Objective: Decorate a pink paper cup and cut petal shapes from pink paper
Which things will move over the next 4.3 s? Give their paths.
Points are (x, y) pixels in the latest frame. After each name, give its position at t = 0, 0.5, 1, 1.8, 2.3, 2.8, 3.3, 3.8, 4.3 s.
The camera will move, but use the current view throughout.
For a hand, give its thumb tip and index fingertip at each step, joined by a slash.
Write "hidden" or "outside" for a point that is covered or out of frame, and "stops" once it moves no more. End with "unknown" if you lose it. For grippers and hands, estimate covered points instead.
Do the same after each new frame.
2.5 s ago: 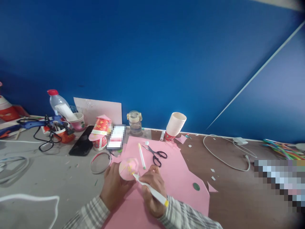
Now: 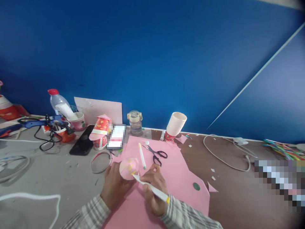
white marker with yellow end: (153, 190) (157, 181) (155, 174) (162, 171) (154, 194) (153, 193) (153, 194) (156, 190) (151, 193)
left hand: (137, 178)/(129, 168) (136, 179)/(127, 166) (134, 177)/(131, 166) (135, 176)/(127, 166) (130, 177)/(127, 167) (132, 177)/(127, 166) (131, 176)/(127, 167) (134, 176)/(127, 166) (131, 176)/(127, 168)
right hand: (145, 183)/(140, 182) (152, 178)/(144, 171) (148, 170)/(150, 159) (156, 167)/(151, 160) (143, 186)/(138, 182) (142, 184)/(137, 181) (142, 186)/(137, 183) (145, 182)/(140, 180) (140, 185)/(136, 182)

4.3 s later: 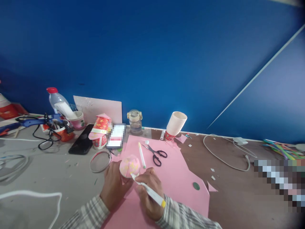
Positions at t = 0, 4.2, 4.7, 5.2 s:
paper cup with pink paper top and yellow markings: (130, 167) (132, 161) (133, 149) (133, 149)
white marker with yellow end: (151, 193) hidden (152, 168) (152, 152)
left hand: (131, 175)/(127, 167) (128, 170)/(125, 170) (131, 174)/(133, 169) (129, 170)/(131, 170)

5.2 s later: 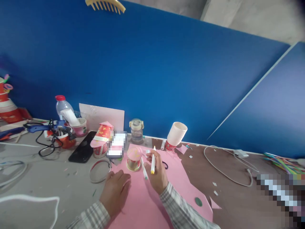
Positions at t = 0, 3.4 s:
white marker with yellow end: (153, 162) (129, 151)
left hand: (129, 181)/(131, 181) (106, 151)/(108, 147)
right hand: (145, 163)/(150, 151) (124, 153)/(123, 146)

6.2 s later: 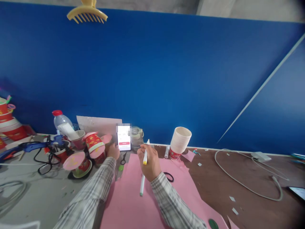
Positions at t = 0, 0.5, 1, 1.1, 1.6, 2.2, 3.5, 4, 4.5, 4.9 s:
white marker with yellow end: (146, 153) (152, 160) (150, 191) (144, 196) (149, 190) (153, 187) outside outside outside (160, 221)
white marker with green end: (142, 185) (142, 185) (142, 185) (140, 188) (145, 174) (145, 176) (131, 186) stops
large pink paper sheet with cut edges: (150, 204) (150, 204) (150, 204) (150, 204) (150, 204) (150, 204) (155, 222) (152, 223) outside outside
yellow marker cap: hidden hidden (117, 193) (117, 197) (116, 187) (111, 186) stops
right hand: (139, 151)/(140, 147) (145, 158)/(145, 152) (143, 193)/(140, 183) (140, 198)/(134, 187) (146, 190)/(140, 183) (149, 191)/(145, 180) outside outside outside outside/(144, 213)

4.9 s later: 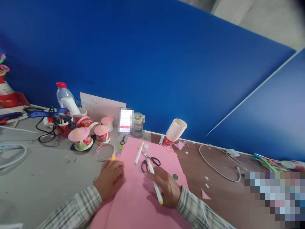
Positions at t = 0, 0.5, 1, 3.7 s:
white marker with yellow end: (155, 183) (148, 165) (131, 171) (159, 154)
large pink paper sheet with cut edges: (145, 188) (145, 188) (145, 188) (101, 127)
left hand: (126, 181)/(123, 180) (126, 180)/(124, 181) (126, 177)/(124, 169) (89, 144)/(89, 141)
right hand: (150, 193)/(144, 177) (143, 169)/(141, 158) (128, 173)/(121, 166) (152, 154)/(152, 147)

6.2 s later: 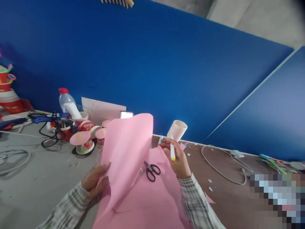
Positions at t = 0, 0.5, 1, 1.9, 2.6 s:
white marker with yellow end: (172, 149) (174, 148) (161, 165) (163, 157) (187, 148)
white marker with green end: hidden hidden (134, 157) (131, 153) (128, 157)
large pink paper sheet with cut edges: hidden (145, 178) (144, 192) (144, 192) (153, 182)
right hand: (164, 149)/(165, 141) (168, 149)/(169, 141) (157, 169)/(152, 164) (156, 160)/(155, 152) (179, 146)/(180, 141)

